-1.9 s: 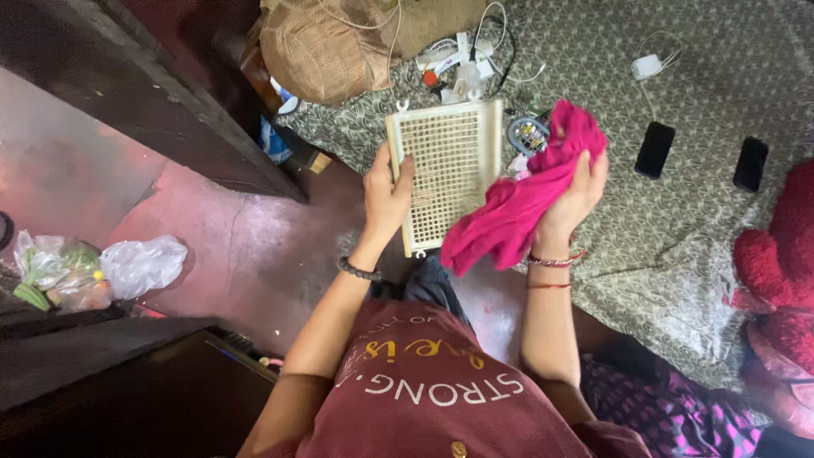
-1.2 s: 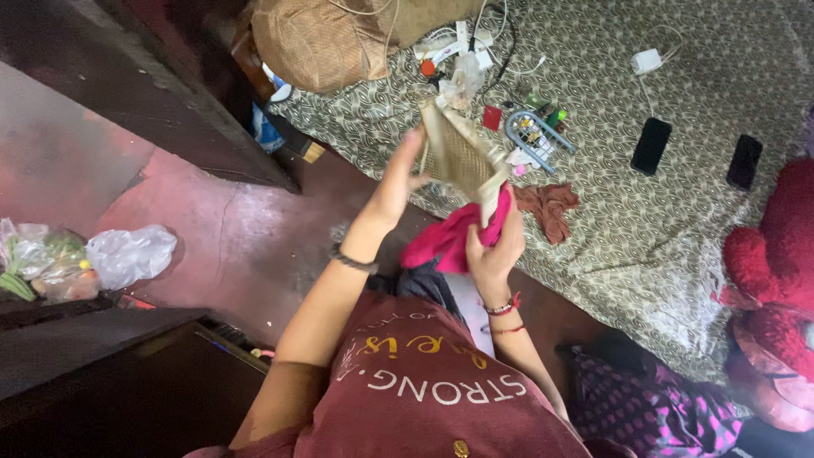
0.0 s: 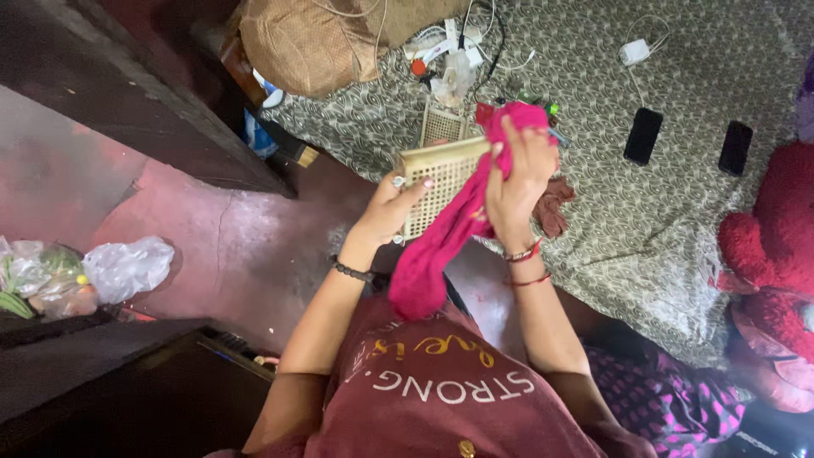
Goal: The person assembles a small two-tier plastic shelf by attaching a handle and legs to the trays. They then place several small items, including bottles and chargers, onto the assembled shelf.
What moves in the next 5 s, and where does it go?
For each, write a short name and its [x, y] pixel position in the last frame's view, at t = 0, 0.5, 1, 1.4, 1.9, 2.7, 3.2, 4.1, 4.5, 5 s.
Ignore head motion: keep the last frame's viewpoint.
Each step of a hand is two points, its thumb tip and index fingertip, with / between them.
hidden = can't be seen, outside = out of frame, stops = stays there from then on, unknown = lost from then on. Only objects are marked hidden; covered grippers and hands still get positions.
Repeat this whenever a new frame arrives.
cream perforated plastic tray: [455, 182] [454, 177] [466, 168] [476, 173] [451, 195] [434, 170] [439, 189] [458, 147] stops
bright pink cloth: [460, 210] [440, 183] [445, 205] [448, 198] [465, 214] [532, 236] [523, 242] [507, 237] [413, 243] [492, 238]
blue U-shaped shelf frame with wire grid: [552, 131] [552, 131] [552, 131] [552, 131] [552, 131] [552, 131] [552, 131] [481, 165] [415, 168] [415, 176]
left hand: [431, 184]/[442, 152] [443, 197]/[455, 181] [446, 186]/[448, 175] [444, 195]/[452, 177] [447, 202]/[452, 182] [455, 194]/[468, 166] [451, 218]/[455, 193] [476, 170]/[488, 130] [387, 177]/[429, 125] [403, 179]/[412, 121]
right hand: [493, 149]/[498, 123] [437, 185]/[436, 144] [446, 195]/[445, 164] [440, 188]/[441, 158] [475, 183]/[477, 156] [541, 212]/[550, 208] [529, 208]/[535, 206] [558, 184]/[576, 160] [391, 241]/[396, 191] [530, 188]/[540, 160]

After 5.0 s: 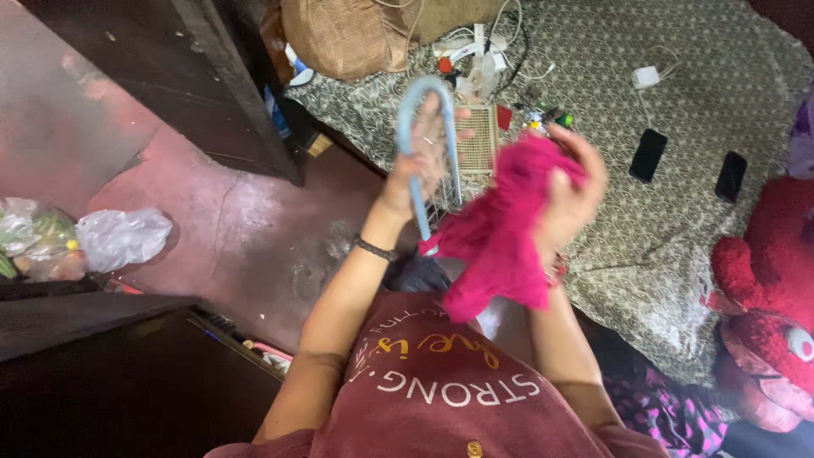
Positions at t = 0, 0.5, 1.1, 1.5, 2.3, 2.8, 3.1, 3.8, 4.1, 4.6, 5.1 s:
bright pink cloth: [506, 226] [443, 219] [565, 223] [584, 221] [470, 217] [466, 246] [476, 246] [573, 175] stops
blue U-shaped shelf frame with wire grid: [430, 159] [443, 163] [364, 116] [331, 111] [439, 183] [470, 181] [436, 172] [457, 174] [470, 182] [525, 198] [522, 213]
left hand: [419, 159]/[431, 102] [433, 182]/[453, 127] [329, 106]/[324, 55] [332, 111]/[275, 84] [424, 129]/[434, 143] [479, 195]/[480, 166] [440, 152]/[451, 137] [486, 142]/[437, 148] [501, 165]/[442, 163] [442, 171]/[433, 174] [434, 166]/[427, 161]
right hand: [551, 177]/[563, 149] [467, 164]/[473, 141] [553, 184]/[561, 172] [584, 160]/[589, 145] [480, 192]/[481, 178] [476, 217]/[481, 206] [488, 263]/[494, 251] [494, 190]/[510, 178] [503, 175]/[505, 172] [542, 194]/[541, 191] [538, 214]/[538, 213]

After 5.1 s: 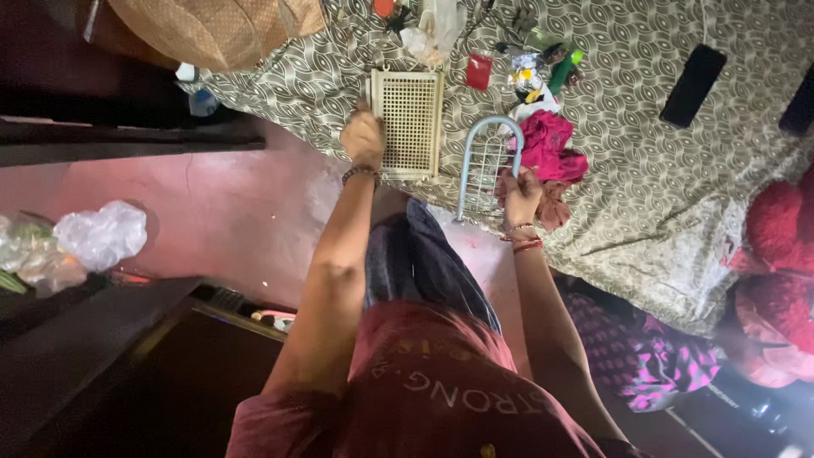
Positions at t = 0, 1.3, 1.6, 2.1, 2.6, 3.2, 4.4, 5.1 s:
cream perforated plastic tray: [408, 123] [360, 105] [393, 228] outside outside outside outside outside
blue U-shaped shelf frame with wire grid: [490, 168] [492, 92] [558, 83] [573, 189] [603, 205] [498, 134] [506, 173] [516, 180]
left hand: [377, 118]/[367, 111] [334, 104]/[343, 101] [395, 145]/[391, 127] [398, 273]/[425, 217] [390, 299]/[418, 265] [387, 299]/[405, 240] [396, 282]/[422, 234] [406, 311]/[428, 260]
right hand: [507, 173]/[507, 171] [500, 101]/[497, 107] [561, 97]/[570, 100] [580, 227]/[583, 194] [582, 164]/[566, 155] [508, 181]/[506, 170] [518, 222]/[502, 198] [532, 215]/[510, 183]

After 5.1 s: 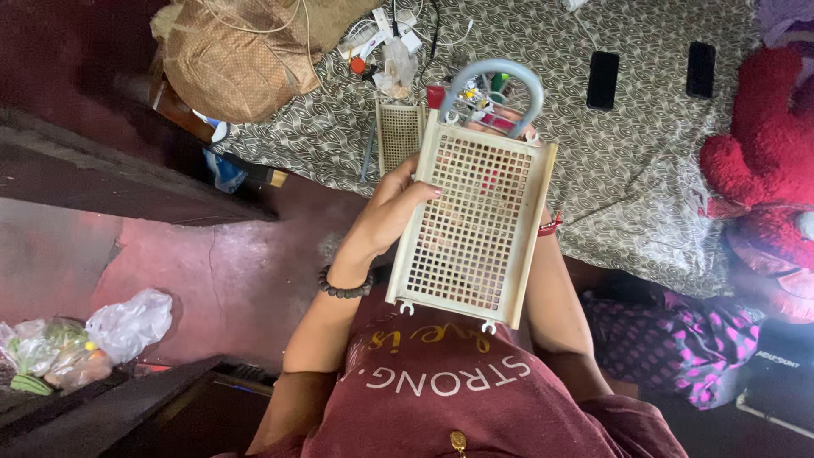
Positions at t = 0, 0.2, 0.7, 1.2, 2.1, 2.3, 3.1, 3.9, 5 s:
cream perforated plastic tray: [472, 220] [466, 213] [469, 236] [461, 262] [459, 261] [465, 267] [472, 270] [464, 280] [454, 277]
blue U-shaped shelf frame with wire grid: [492, 99] [492, 103] [489, 132] [465, 149] [465, 150] [472, 157] [481, 160] [469, 172] [458, 169]
left hand: [433, 191]/[442, 155] [427, 185]/[439, 149] [436, 200]/[443, 167] [407, 190]/[410, 178] [428, 175]/[425, 166] [427, 178]/[402, 172] [431, 164]/[460, 142] [420, 176]/[449, 160] [406, 176]/[443, 163]
right hand: [512, 118]/[490, 109] [515, 129]/[493, 120] [521, 149]/[497, 144] [493, 173]/[470, 165] [497, 166]/[471, 156] [508, 170]/[477, 157] [570, 212]/[504, 166] [517, 208]/[494, 168] [508, 204]/[484, 165]

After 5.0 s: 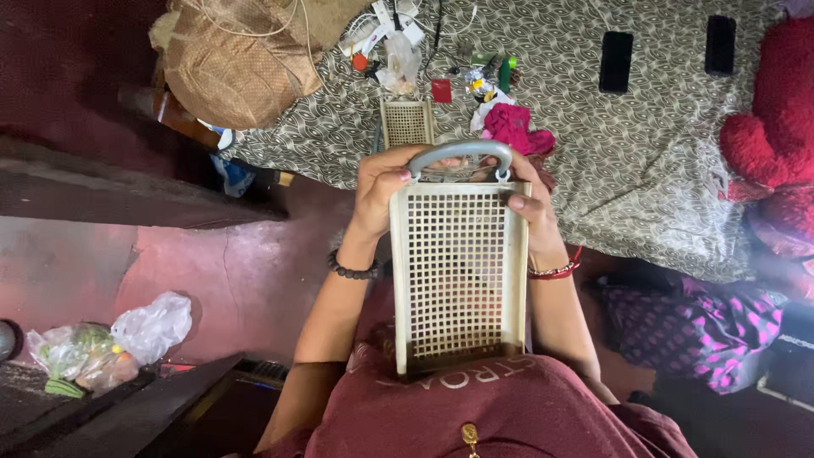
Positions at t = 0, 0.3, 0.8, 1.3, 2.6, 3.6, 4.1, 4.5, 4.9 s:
cream perforated plastic tray: [459, 275] [462, 263] [415, 190] [366, 226] [429, 235] [433, 231] [435, 233] [431, 230] [415, 234]
blue U-shaped shelf frame with wire grid: [459, 164] [462, 139] [462, 135] [569, 146] [509, 174] [512, 173] [511, 181] [502, 178] [497, 189]
left hand: [405, 174]/[443, 158] [426, 184]/[431, 126] [379, 168]/[376, 170] [362, 191]/[363, 191] [422, 190]/[392, 199] [425, 185]/[397, 194] [426, 188]/[398, 198] [431, 180]/[397, 197] [430, 181]/[390, 194]
right hand: [512, 197]/[487, 157] [515, 184]/[492, 143] [466, 146]/[481, 128] [583, 86]/[544, 93] [488, 145]/[453, 123] [497, 125]/[454, 129] [497, 126]/[440, 144] [477, 120]/[430, 137] [484, 132]/[433, 130]

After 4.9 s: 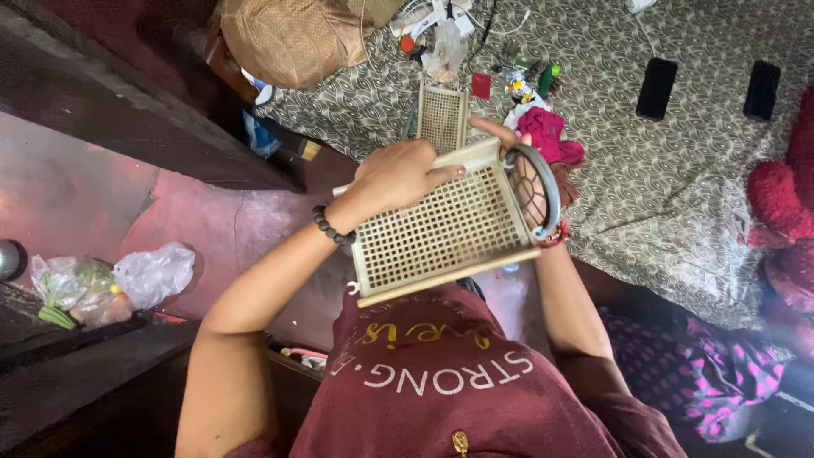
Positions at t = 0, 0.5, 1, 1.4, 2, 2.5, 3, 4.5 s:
cream perforated plastic tray: [438, 225] [448, 223] [431, 215] [427, 206] [440, 87] [458, 78] [470, 75] [433, 42]
blue U-shaped shelf frame with wire grid: [530, 195] [545, 195] [531, 206] [538, 210] [505, 163] [519, 161] [520, 164] [549, 102]
left hand: [464, 174]/[420, 180] [475, 176]/[428, 182] [474, 172]/[423, 169] [457, 158]/[452, 118] [433, 156]/[438, 146] [462, 140]/[469, 133] [466, 130]/[471, 123] [474, 126]/[459, 102]
right hand: [531, 134]/[477, 123] [546, 129]/[483, 132] [563, 163]/[483, 143] [523, 141]/[504, 139] [532, 126]/[565, 72] [562, 121]/[563, 94] [562, 121]/[570, 95] [481, 174]/[515, 130]

